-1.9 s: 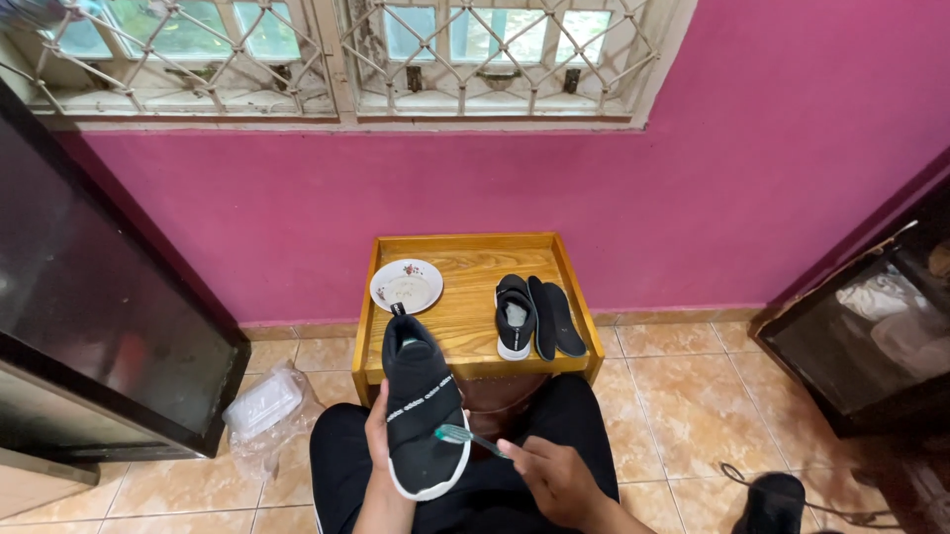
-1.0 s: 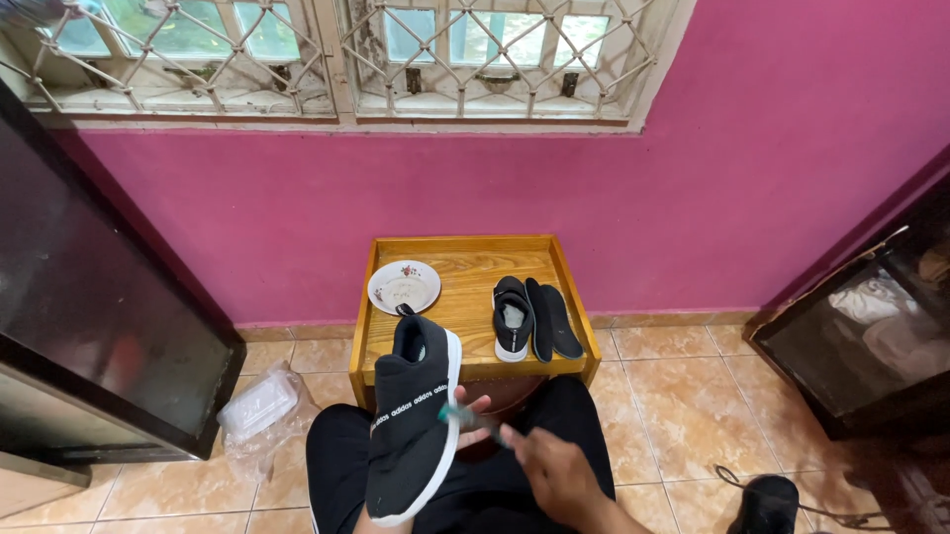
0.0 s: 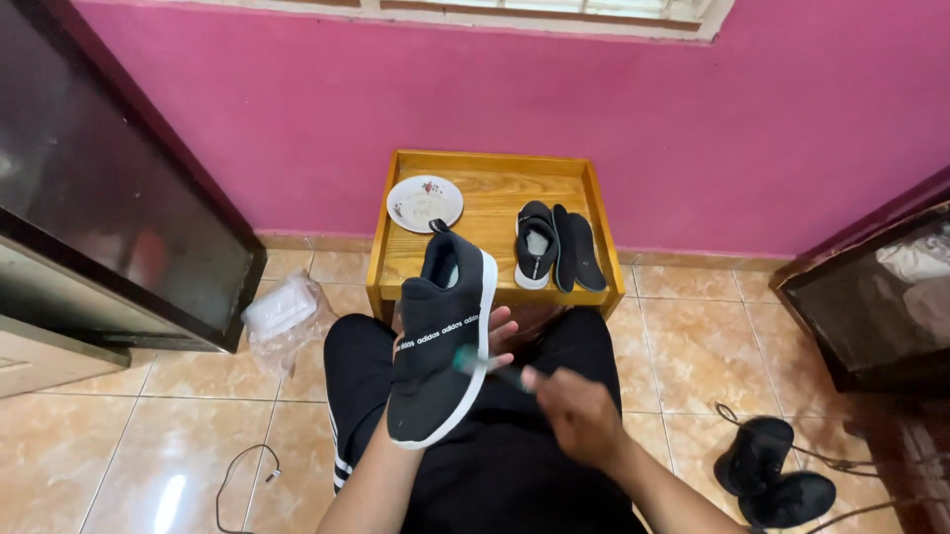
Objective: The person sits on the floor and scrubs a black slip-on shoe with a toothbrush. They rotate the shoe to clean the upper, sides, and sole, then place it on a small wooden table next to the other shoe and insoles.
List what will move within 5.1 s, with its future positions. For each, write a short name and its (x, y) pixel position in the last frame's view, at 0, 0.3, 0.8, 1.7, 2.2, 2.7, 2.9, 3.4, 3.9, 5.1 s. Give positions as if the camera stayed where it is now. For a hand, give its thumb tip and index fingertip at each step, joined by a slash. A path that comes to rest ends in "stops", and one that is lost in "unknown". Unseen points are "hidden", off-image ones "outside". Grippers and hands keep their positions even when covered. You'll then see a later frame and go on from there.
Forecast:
black slip-on shoe with white sole: (441, 338) (440, 340) (449, 332) (407, 307) (422, 318) (448, 339) (440, 344) (439, 364) (442, 373) (434, 363)
toothbrush with teal head: (497, 371) (500, 337) (490, 341) (478, 360) (508, 336) (512, 331) (489, 362) (484, 377) (525, 332) (537, 296)
left hand: (410, 309)/(484, 291) (411, 305)/(484, 293) (411, 302)/(471, 286) (397, 306)/(353, 299) (388, 305)/(419, 278) (413, 303)/(475, 301) (413, 308)/(473, 301) (403, 301)/(492, 304) (397, 312)/(486, 319) (398, 315)/(481, 323)
right hand: (546, 391)/(529, 369) (539, 380)/(523, 353) (538, 378)/(519, 351) (528, 385)/(506, 361) (545, 374)/(543, 374) (548, 368)/(532, 344) (538, 383)/(522, 362) (533, 382)/(538, 399) (570, 357)/(549, 349) (573, 348)/(554, 331)

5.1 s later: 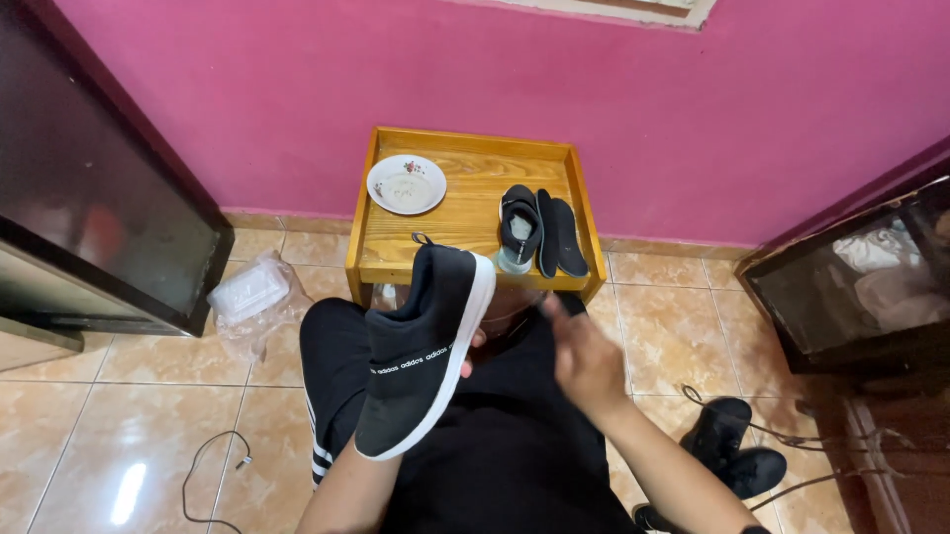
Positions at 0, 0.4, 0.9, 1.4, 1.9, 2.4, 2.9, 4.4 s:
black slip-on shoe with white sole: (423, 350) (421, 346) (420, 338) (418, 314) (397, 294) (383, 284) (447, 314) (462, 315)
toothbrush with teal head: (531, 283) (540, 275) (467, 378) (477, 350) (508, 315) (481, 345) (478, 331) (452, 281)
left hand: (387, 300)/(472, 310) (390, 297)/(472, 310) (394, 292)/(473, 306) (401, 293)/(452, 288) (368, 286)/(392, 265) (389, 287)/(346, 259) (430, 278)/(409, 248) (450, 301)/(422, 265)
right hand: (565, 337)/(547, 319) (565, 332)/(548, 302) (525, 381)/(500, 373) (526, 380)/(505, 359) (542, 366)/(523, 334) (518, 379)/(498, 363) (540, 343)/(508, 331) (502, 327)/(472, 300)

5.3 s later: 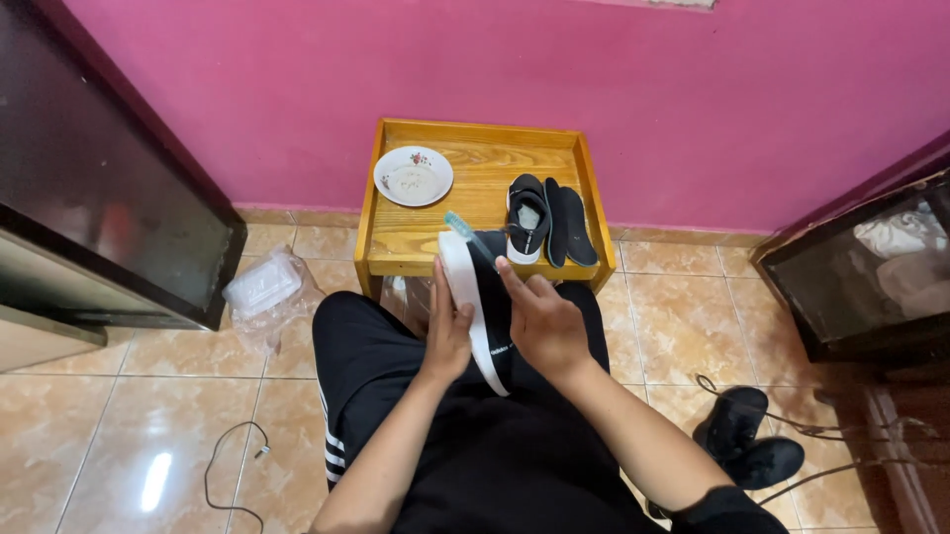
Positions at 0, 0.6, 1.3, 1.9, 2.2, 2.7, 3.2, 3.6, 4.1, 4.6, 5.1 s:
black slip-on shoe with white sole: (478, 304) (439, 285) (458, 304) (458, 289) (439, 272) (427, 260) (430, 262) (426, 262) (434, 263) (425, 259) (437, 259)
toothbrush with teal head: (477, 243) (498, 286) (495, 263) (520, 243) (502, 254) (432, 273) (441, 284) (443, 290) (447, 292) (468, 277) (451, 289)
left hand: (465, 298)/(430, 257) (424, 282)/(384, 246) (438, 290)/(413, 249) (453, 295)/(402, 250) (442, 288)/(392, 257) (440, 281)/(399, 267) (450, 284)/(409, 264) (445, 285)/(403, 262) (451, 292)/(414, 266) (449, 287)/(400, 258) (458, 289)/(431, 264)
right hand: (519, 303)/(495, 269) (533, 332)/(513, 301) (544, 295)/(523, 273) (549, 298)/(530, 272) (530, 307)/(512, 271) (480, 327)/(461, 288) (475, 329)/(454, 290) (487, 330)/(466, 300) (491, 335)/(469, 304) (514, 325)/(493, 299) (496, 343)/(482, 310)

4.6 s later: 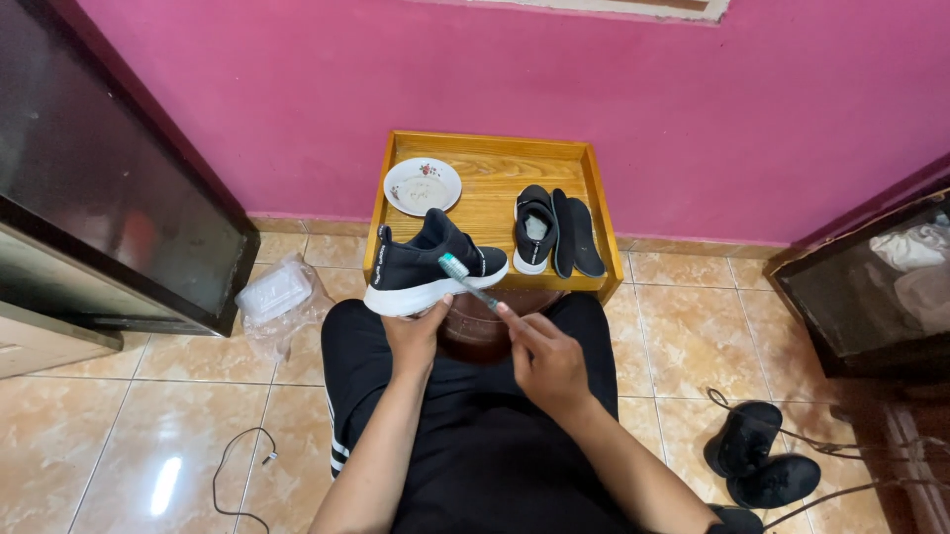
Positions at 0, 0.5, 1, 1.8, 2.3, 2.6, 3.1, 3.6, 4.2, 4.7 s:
black slip-on shoe with white sole: (430, 268) (442, 269) (447, 273) (439, 270) (443, 276) (440, 280) (443, 281) stops
toothbrush with teal head: (472, 286) (455, 299) (467, 300) (461, 300) (483, 287) (476, 290) (459, 305) (498, 263) (529, 235) (507, 253)
left hand: (454, 296)/(406, 267) (462, 298)/(436, 273) (468, 310)/(413, 279) (459, 303)/(421, 276) (471, 306)/(426, 280) (460, 302)/(421, 277) (465, 308)/(429, 285) (464, 313)/(415, 286) (467, 314)/(420, 277) (457, 297)/(420, 275)
right hand: (518, 334)/(496, 308) (499, 352)/(485, 320) (495, 348)/(483, 317) (494, 344)/(481, 312) (499, 340)/(492, 302) (491, 339)/(482, 303) (488, 342)/(479, 311) (533, 306)/(518, 281) (561, 288)/(545, 262) (549, 294)/(534, 267)

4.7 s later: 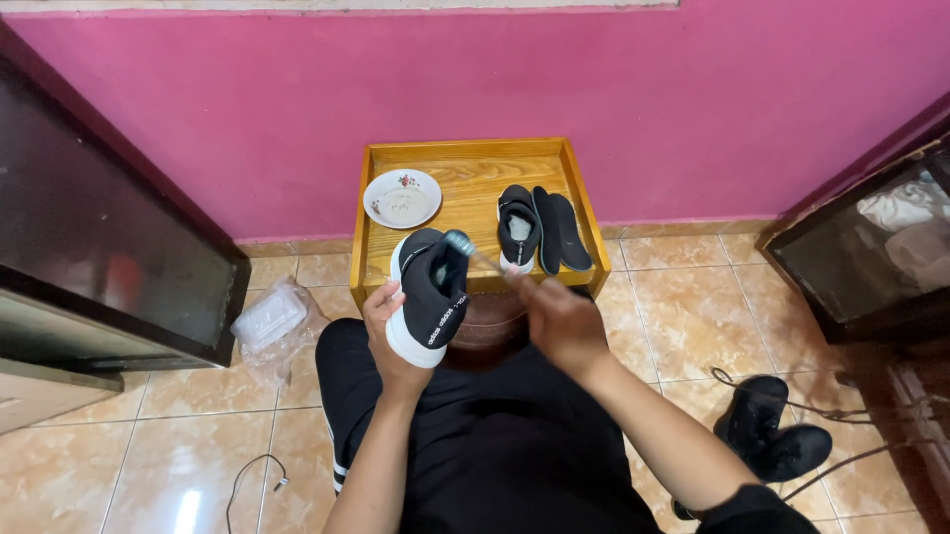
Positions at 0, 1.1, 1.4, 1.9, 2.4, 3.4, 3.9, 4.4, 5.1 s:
toothbrush with teal head: (484, 260) (466, 321) (479, 323) (464, 324) (473, 324) (480, 287) (475, 304) (476, 301) (462, 323)
left hand: (438, 309)/(399, 291) (426, 313)/(387, 292) (441, 316)/(381, 295) (439, 311)/(380, 293) (444, 317)/(387, 291) stops
right hand: (530, 296)/(512, 271) (518, 352)/(497, 326) (526, 349)/(504, 323) (510, 352)/(490, 325) (519, 356)/(495, 332) (512, 332)/(496, 307) (504, 342)/(490, 325) stops

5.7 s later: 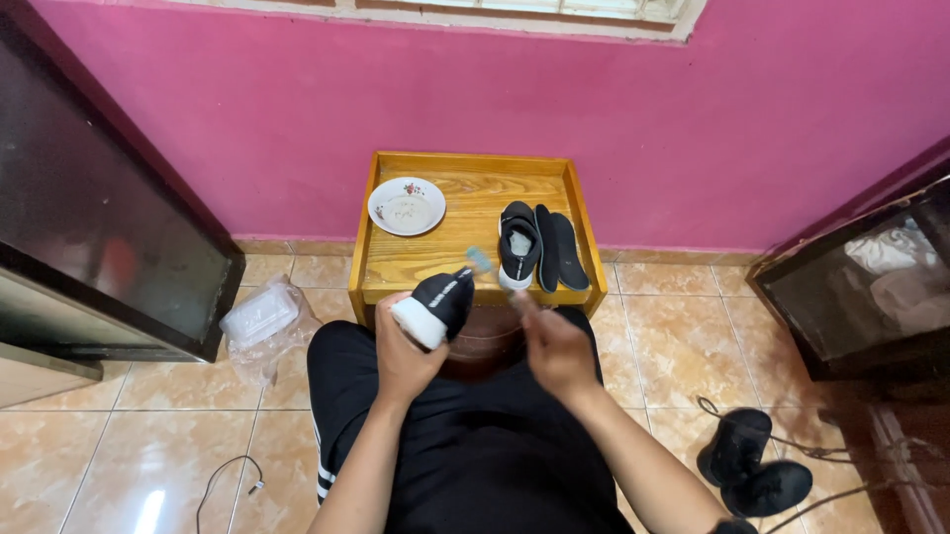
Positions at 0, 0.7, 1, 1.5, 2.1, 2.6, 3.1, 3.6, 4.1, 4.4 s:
black slip-on shoe with white sole: (433, 307) (408, 382) (406, 388) (411, 385) (403, 395) (408, 394) (407, 394) (409, 387) (413, 393) (407, 396)
toothbrush with teal head: (502, 279) (512, 287) (519, 271) (542, 292) (534, 293) (540, 332) (517, 295) (553, 308) (520, 308) (520, 318)
left hand: (439, 341)/(407, 297) (398, 317)/(423, 307) (405, 322)/(446, 301) (412, 304)/(451, 282) (411, 312)/(458, 290) (419, 309)/(464, 292) (408, 317)/(454, 301) (411, 321)/(461, 298) (422, 316)/(473, 296) (423, 301)/(475, 280)
right hand: (523, 324)/(511, 303) (541, 321)/(530, 293) (542, 316)/(534, 287) (560, 336)/(552, 313) (558, 336)/(553, 305) (559, 351)/(555, 327) (547, 339)/(540, 311) (563, 349)/(559, 324) (553, 350)/(543, 330) (556, 350)/(549, 325)

